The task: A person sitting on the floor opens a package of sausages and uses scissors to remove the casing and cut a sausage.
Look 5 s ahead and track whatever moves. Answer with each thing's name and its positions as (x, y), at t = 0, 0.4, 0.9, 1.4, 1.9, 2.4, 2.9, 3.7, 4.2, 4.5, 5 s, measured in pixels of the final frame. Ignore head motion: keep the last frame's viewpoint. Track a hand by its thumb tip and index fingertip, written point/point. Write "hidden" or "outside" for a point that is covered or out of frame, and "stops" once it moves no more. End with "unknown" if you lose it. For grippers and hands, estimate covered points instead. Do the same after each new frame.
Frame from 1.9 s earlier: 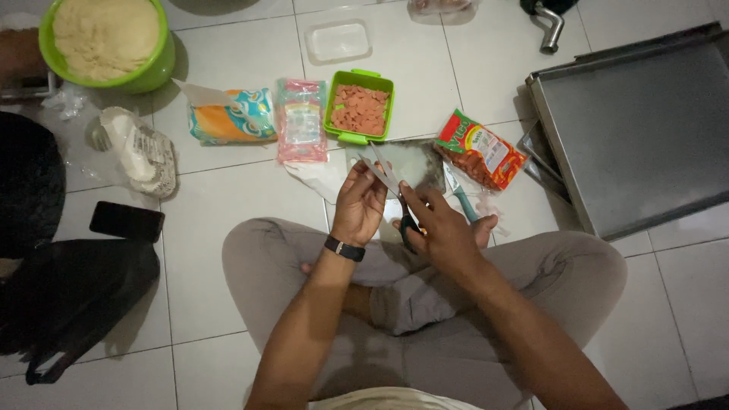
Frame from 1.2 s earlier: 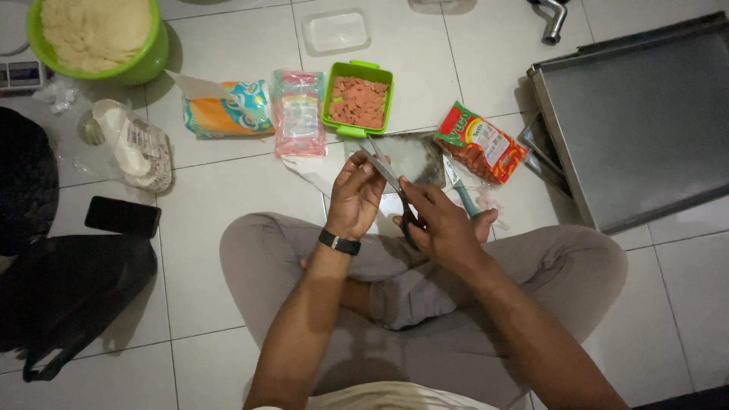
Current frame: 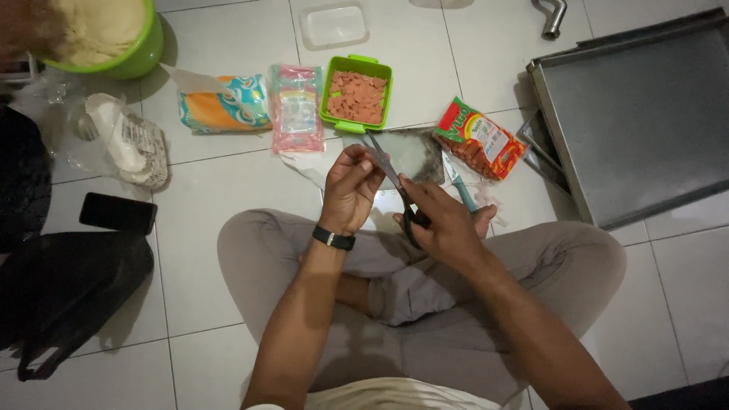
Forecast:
left hand: (368, 164)/(361, 148) (368, 164)/(360, 147) (370, 162)/(353, 132) (371, 165)/(351, 143) (371, 167)/(351, 147) (368, 166)/(349, 146) (369, 163)/(349, 138) (369, 162)/(353, 140) (374, 167)/(358, 146) stops
right hand: (400, 216)/(399, 175) (399, 225)/(400, 182) (411, 221)/(413, 182) (399, 214)/(401, 170) (397, 215)/(400, 171) (399, 215)/(400, 175) stops

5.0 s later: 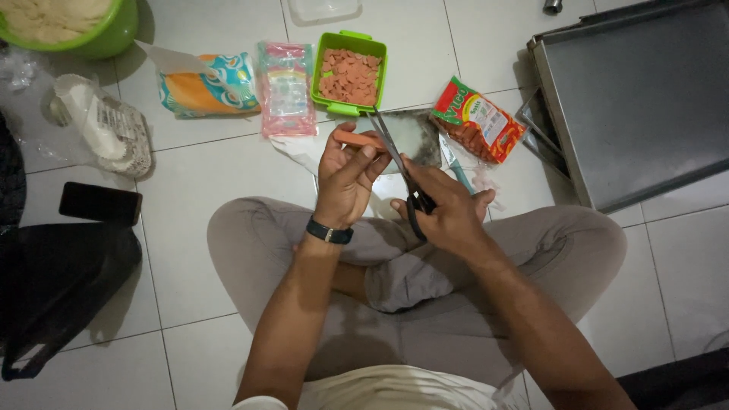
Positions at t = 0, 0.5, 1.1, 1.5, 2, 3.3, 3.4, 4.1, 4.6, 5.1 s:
black-handled scissors: (404, 172) (405, 171) (409, 168) (408, 170) (409, 173) (406, 174) (407, 172) (406, 171) (421, 164) (409, 176)
pink sausage: (359, 139) (354, 142) (353, 139) (350, 140) (351, 141) (357, 146) (355, 146) (346, 151) (350, 147) (355, 143)
left hand: (370, 149)/(350, 126) (365, 147)/(342, 126) (370, 145)/(340, 124) (367, 143)/(337, 129) stops
right hand: (396, 202)/(404, 159) (398, 197)/(404, 156) (400, 200)/(409, 158) (401, 203)/(408, 159) (396, 204)/(407, 149) (396, 204)/(403, 160) (399, 199)/(406, 156) (400, 193)/(404, 157) (408, 197)/(419, 150) (399, 205)/(406, 159)

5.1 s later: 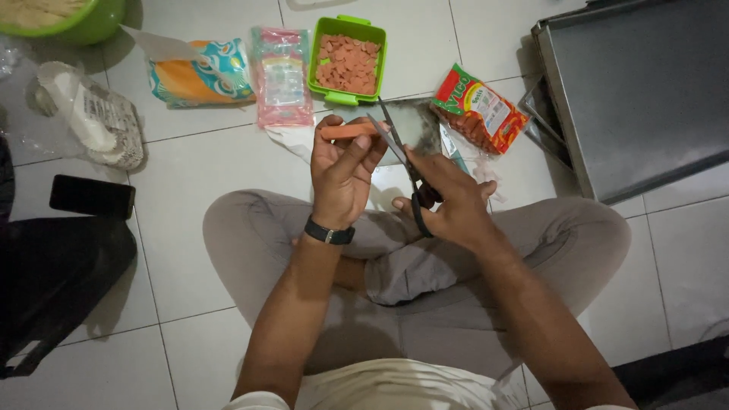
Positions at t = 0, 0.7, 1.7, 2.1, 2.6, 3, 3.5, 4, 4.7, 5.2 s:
black-handled scissors: (409, 166) (408, 164) (405, 166) (405, 166) (408, 165) (412, 167) (417, 160) (420, 158) (424, 152) (429, 147)
pink sausage: (352, 131) (349, 134) (347, 136) (349, 138) (354, 138) (356, 141) (361, 139) (361, 141) (374, 132) (372, 134)
left hand: (363, 137)/(337, 120) (369, 142)/(335, 119) (368, 143)/(329, 115) (372, 143)/(330, 113) (372, 144)/(340, 121) (371, 146)/(337, 112) (376, 146)/(346, 101) (370, 143)/(347, 107) (374, 143)/(355, 99) (372, 141)/(354, 100)
right hand: (398, 196)/(406, 148) (401, 193)/(408, 148) (402, 202)/(408, 156) (402, 204)/(404, 157) (405, 204)/(408, 158) (408, 203)/(409, 157) (411, 200)/(414, 153) (412, 197)/(416, 149) (415, 189)/(423, 141) (418, 186)/(428, 140)

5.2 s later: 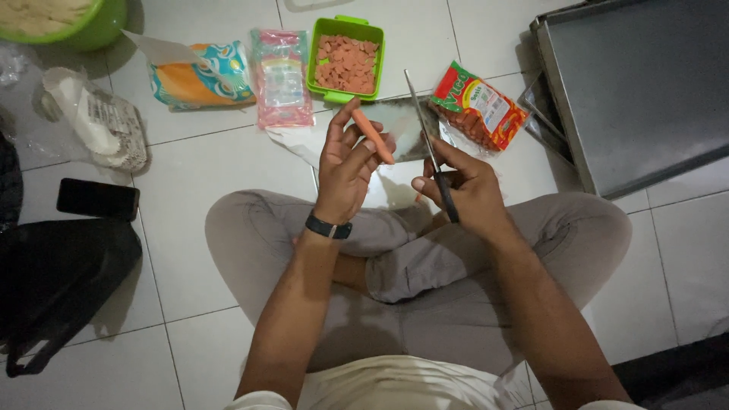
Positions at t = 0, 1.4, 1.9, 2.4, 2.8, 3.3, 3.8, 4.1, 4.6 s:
black-handled scissors: (429, 146) (441, 138) (449, 134) (452, 131) (454, 130) (464, 126) (471, 119) (474, 117) (481, 116)
pink sausage: (372, 134) (381, 142) (388, 144) (388, 149) (387, 153) (388, 150) stops
clear sausage casing strip: hidden (412, 123) (420, 116) (421, 117) (423, 116) (435, 105) stops
left hand: (373, 141)/(354, 101) (377, 142)/(361, 107) (395, 158)/(379, 114) (388, 152)/(381, 117) (378, 142)/(378, 118) (400, 160)/(384, 115) (397, 159)/(385, 117) stops
right hand: (419, 185)/(429, 138) (424, 174)/(438, 128) (430, 168)/(448, 122) (432, 166)/(451, 121) (433, 165)/(451, 122) (439, 161)/(460, 113) (445, 158)/(466, 109) (450, 154)/(471, 106) (455, 152)/(477, 105)

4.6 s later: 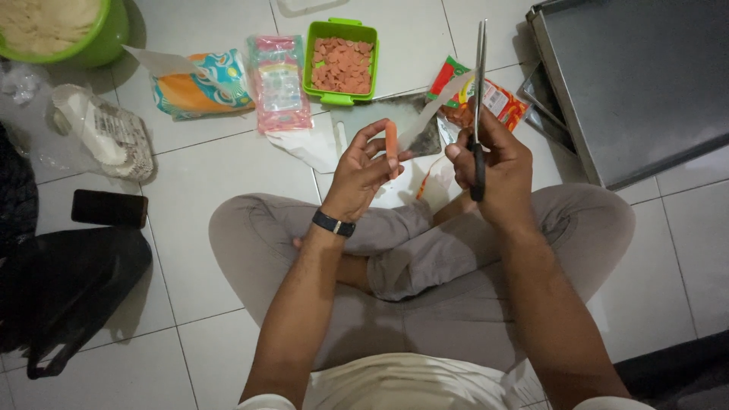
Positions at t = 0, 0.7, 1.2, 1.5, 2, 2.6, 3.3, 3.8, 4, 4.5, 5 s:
black-handled scissors: (477, 114) (497, 105) (505, 101) (509, 99) (514, 96) (536, 108) (414, 177) (425, 175) (421, 175) (426, 161) (432, 152)
pink sausage: (392, 149) (390, 151) (388, 153) (390, 153) (389, 154) (377, 143) (361, 137) (357, 135) (361, 138) (365, 139) (370, 139)
clear sausage casing strip: (435, 106) (446, 100) (453, 97) (456, 96) (461, 94) hidden hidden hidden hidden hidden hidden
left hand: (398, 162)/(387, 121) (387, 161)/(389, 125) (390, 158)/(391, 127) (387, 157)/(390, 127) (383, 157)/(390, 130) (376, 148)/(376, 123) (357, 140)/(361, 118) (353, 139)/(356, 115) (357, 143)/(359, 118) (360, 144)/(362, 118) (367, 145)/(368, 121)
right hand: (453, 151)/(473, 103) (467, 142)/(492, 96) (475, 137)/(502, 92) (479, 135)/(507, 89) (481, 133)/(511, 89) (515, 112)/(525, 95) (415, 198)/(401, 181) (437, 188)/(412, 176) (431, 185)/(409, 179) (429, 180)/(418, 166) (431, 175)/(420, 154)

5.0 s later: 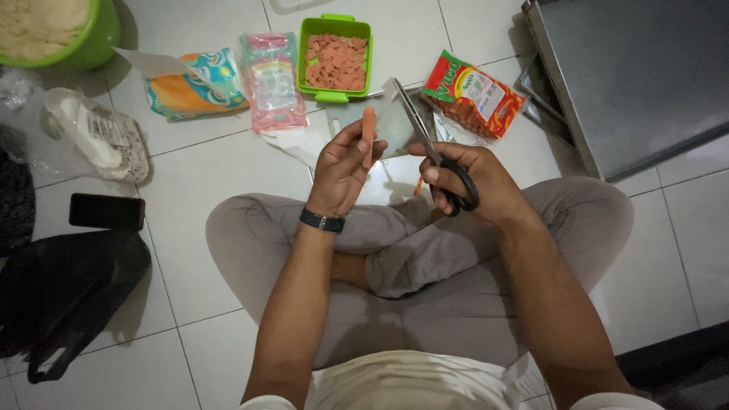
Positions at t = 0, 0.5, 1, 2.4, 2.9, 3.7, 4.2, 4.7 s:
black-handled scissors: (431, 149) (432, 147) (435, 142) (451, 126) (457, 120) (464, 115) (472, 112) (485, 120)
pink sausage: (368, 137) (371, 139) (370, 138) (384, 143) (385, 146) (385, 147) (382, 148) (368, 138)
clear sausage casing strip: (385, 97) (390, 97) (393, 95) (411, 86) (415, 85) (422, 83) (447, 63) (447, 74)
left hand: (365, 143)/(366, 119) (361, 141)/(369, 120) (366, 141)/(374, 120) (383, 147)/(382, 121) (384, 148)/(383, 123) (385, 148)/(389, 127) (376, 146)/(387, 122) (366, 135)/(359, 119)
right hand: (429, 172)/(419, 152) (429, 170)/(421, 149) (432, 166)/(425, 144) (443, 149)/(439, 125) (447, 143)/(444, 119) (452, 137)/(450, 113) (459, 131)/(456, 107) (479, 148)/(478, 123)

